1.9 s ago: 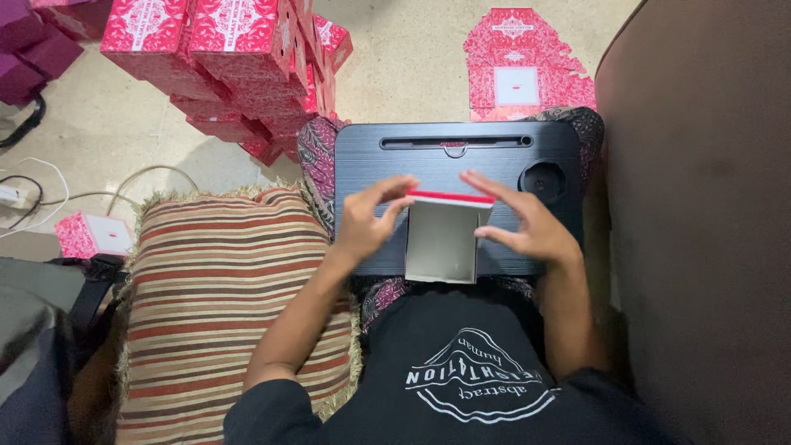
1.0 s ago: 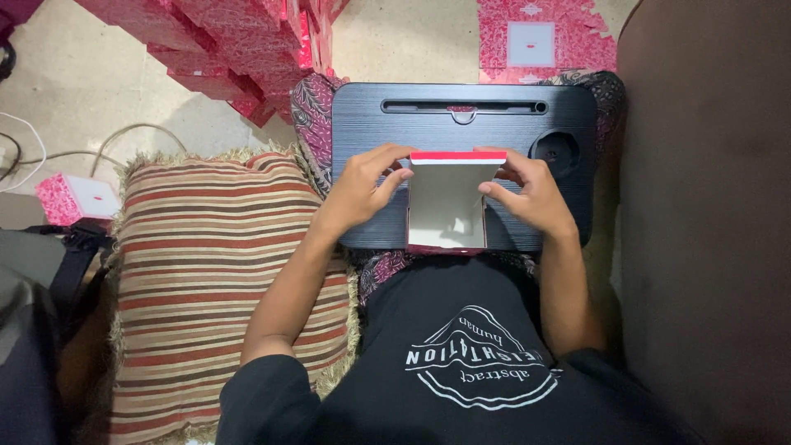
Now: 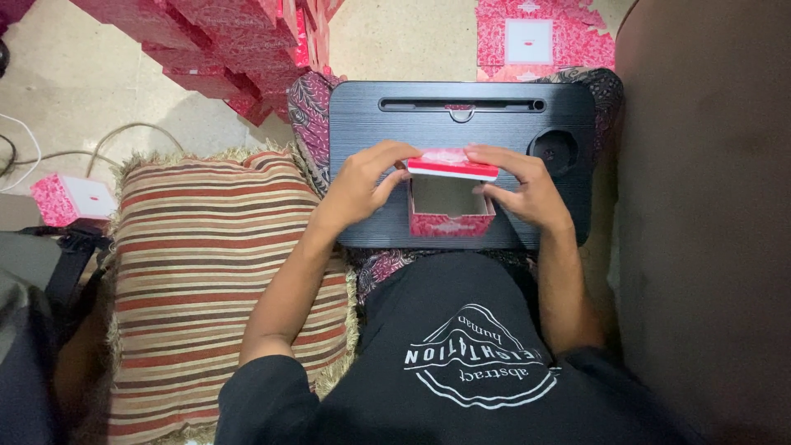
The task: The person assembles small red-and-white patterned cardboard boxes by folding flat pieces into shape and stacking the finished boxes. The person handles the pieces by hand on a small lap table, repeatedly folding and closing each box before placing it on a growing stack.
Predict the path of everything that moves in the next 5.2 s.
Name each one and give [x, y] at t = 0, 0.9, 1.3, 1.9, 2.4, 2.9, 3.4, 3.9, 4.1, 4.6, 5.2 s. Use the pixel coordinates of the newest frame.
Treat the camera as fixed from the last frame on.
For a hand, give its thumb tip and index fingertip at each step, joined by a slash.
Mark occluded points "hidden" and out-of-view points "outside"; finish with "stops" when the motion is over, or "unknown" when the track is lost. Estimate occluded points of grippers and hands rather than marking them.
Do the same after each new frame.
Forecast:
red-and-white patterned box: [450, 193] [445, 145] [446, 147] [438, 155] outside outside outside stops
red-and-white flat box blank: [529, 38] [529, 38] [529, 38] [529, 38] [529, 38] [529, 38] [529, 38] [534, 12] [536, 9] [530, 24] [514, 17]
left hand: [410, 168]/[422, 154] [419, 181]/[416, 181] [426, 188]/[414, 186] [421, 210]/[425, 136] outside outside outside [458, 67]/[446, 63] [459, 65]/[450, 60] [464, 49]/[453, 47] [469, 44]/[456, 45]
right hand: [474, 188]/[466, 156] [469, 185]/[464, 166] [469, 184]/[476, 127] [464, 181]/[471, 129] [469, 168]/[460, 139] [472, 163]/[460, 142] [467, 73]/[459, 59] [476, 47]/[533, 25] [475, 48]/[534, 27] [540, 31]/[599, 59] [557, 13]/[601, 30]

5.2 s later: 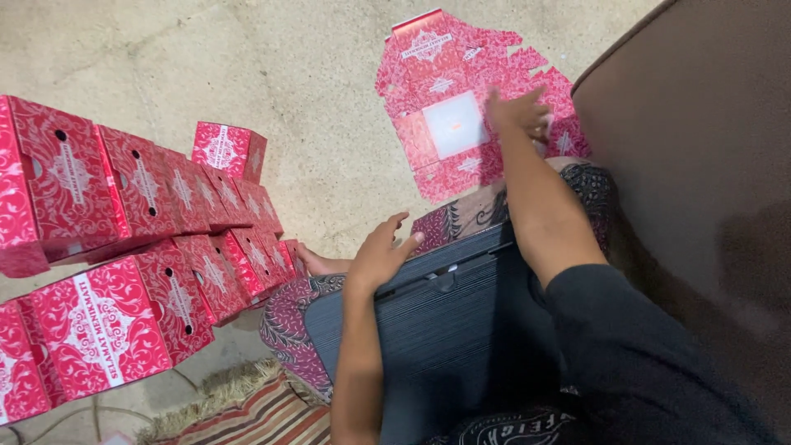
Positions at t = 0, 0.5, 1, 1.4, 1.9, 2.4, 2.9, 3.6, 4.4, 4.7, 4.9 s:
red-and-white flat box blank: [450, 109] [451, 108] [426, 104] [362, 106] [343, 103] [346, 107] [346, 109] [350, 108] [343, 106] [347, 110] [338, 61]
pile of flat red box blanks: [497, 109] [487, 103] [471, 103] [409, 95] [396, 92] stops
left hand: [427, 234]/[410, 214] [414, 230]/[402, 210] [423, 233]/[409, 212] [421, 235]/[408, 214] [417, 231]/[404, 214] [415, 232]/[402, 215] [414, 232]/[402, 215] [414, 229]/[403, 214] [415, 235]/[410, 234] [418, 239]/[412, 231] [415, 242]/[409, 226]
right hand: [493, 85]/[549, 86] [526, 87]/[574, 115] [484, 90]/[554, 96] [422, 122]/[480, 67] [359, 191]/[338, 128] [372, 188]/[343, 139] [356, 180]/[341, 136] [374, 164]/[369, 157] [367, 140]/[381, 127] [383, 81]/[381, 71] [379, 15]/[400, 19]

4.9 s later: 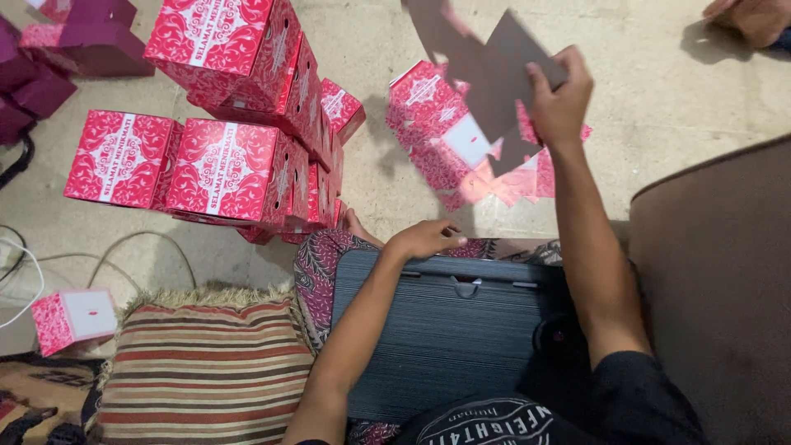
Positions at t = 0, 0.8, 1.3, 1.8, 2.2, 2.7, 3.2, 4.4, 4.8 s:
red-and-white flat box blank: [492, 77] [460, 352] [463, 400] [456, 405] [450, 397] [457, 411] [456, 419] [453, 432] [451, 422]
left hand: [467, 240]/[461, 231] [444, 255]/[454, 224] [490, 350]/[481, 339] [448, 381]/[472, 364] [436, 370]/[444, 331] [446, 440]/[470, 366] [422, 360]/[454, 359] outside/[449, 427] [437, 416]/[434, 387]
right hand: [530, 63]/[545, 72] [527, 377]/[540, 398] [522, 397]/[530, 421] [516, 383]/[518, 363] [444, 374]/[449, 329] [480, 384]/[504, 343] outside [450, 418]/[438, 372] [443, 419]/[448, 364]

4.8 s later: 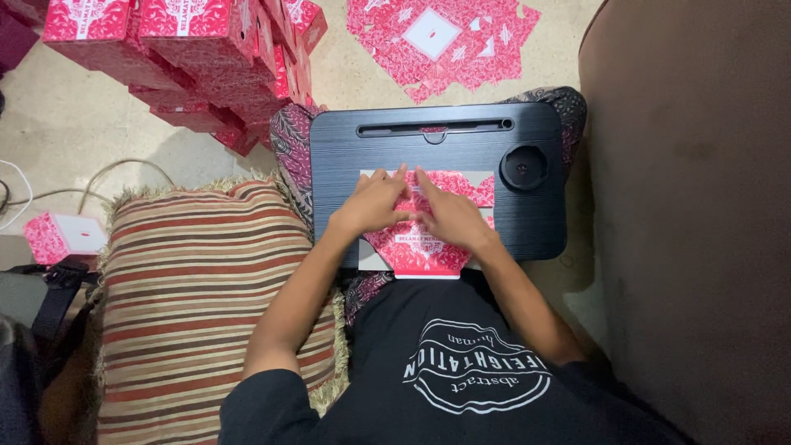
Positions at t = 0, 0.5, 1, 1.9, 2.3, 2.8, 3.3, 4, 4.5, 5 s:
red-and-white flat box blank: [426, 224] [425, 225] [427, 214] [427, 168] [427, 173] [425, 156] [419, 144] stops
left hand: [413, 219]/[408, 199] [379, 208]/[389, 185] [373, 195]/[388, 175] [433, 268]/[451, 209] [411, 281]/[450, 222] [409, 215]/[428, 195] [420, 183]/[424, 170] [420, 206]/[424, 182] stops
right hand: [418, 219]/[418, 173] [462, 213]/[460, 166] [486, 196]/[476, 179] [484, 134]/[489, 137] [508, 154]/[505, 147] [517, 146]/[514, 140] [418, 213]/[428, 166] [449, 204]/[440, 156] [430, 206]/[437, 160] [446, 205]/[436, 161]

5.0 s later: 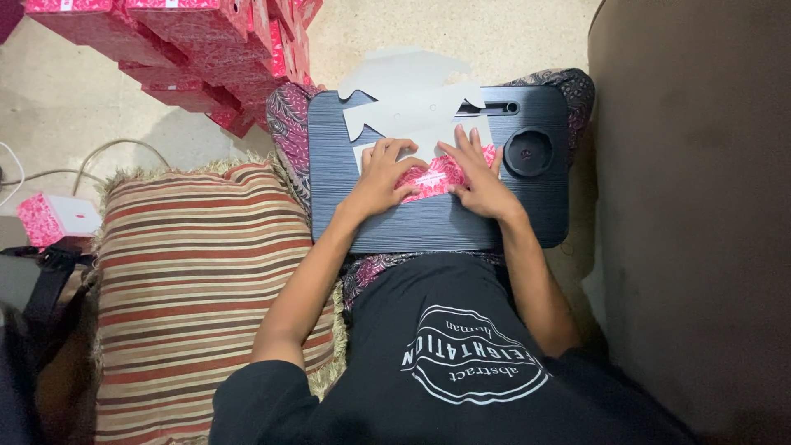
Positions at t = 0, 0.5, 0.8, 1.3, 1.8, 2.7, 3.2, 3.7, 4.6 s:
red-and-white flat box blank: [420, 127] [418, 127] [420, 130] [398, 166] [394, 171] [388, 175] [403, 188] [398, 198] [398, 200]
left hand: [420, 192]/[425, 168] [416, 207]/[419, 159] [412, 202]/[426, 191] [476, 258]/[466, 218] [459, 255]/[463, 220] [463, 151]/[478, 151] [422, 133]/[426, 123] [410, 190]/[418, 185] [376, 183]/[376, 178]
right hand: [448, 191]/[438, 145] [456, 186]/[447, 144] [469, 168]/[485, 192] [489, 191]/[478, 184] [500, 166]/[479, 160] [486, 154]/[482, 135] [479, 142]/[478, 137] [423, 177]/[410, 155] [374, 188]/[388, 142]

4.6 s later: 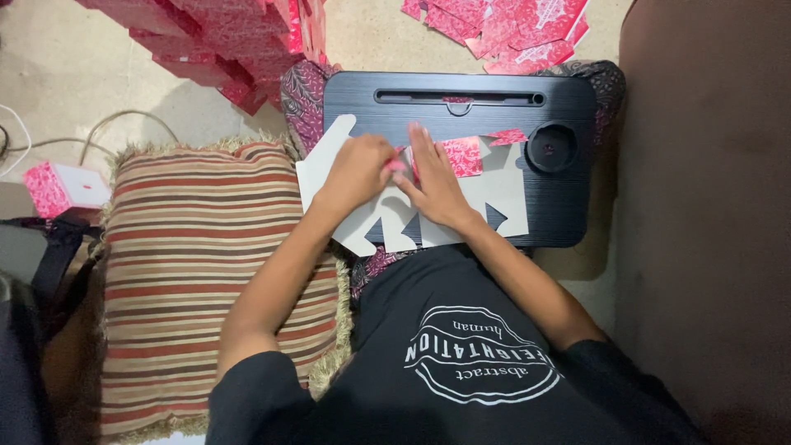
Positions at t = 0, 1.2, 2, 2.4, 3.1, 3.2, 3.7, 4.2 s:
red-and-white flat box blank: [414, 189] [429, 179] [422, 168] [427, 168] [426, 180] [425, 183] [438, 179] [438, 178]
left hand: [392, 170]/[393, 165] [354, 233]/[359, 183] [367, 223]/[358, 176] [341, 214]/[357, 172] [338, 216]/[352, 169] [338, 219]/[353, 166] [405, 209]/[399, 146] [408, 208]/[406, 168]
right hand: [392, 175]/[408, 129] [367, 188]/[366, 136] [383, 195]/[364, 143] [360, 207]/[362, 142] [420, 247]/[398, 209] [424, 230]/[413, 216] [415, 207]/[435, 172] [476, 248]/[455, 188]

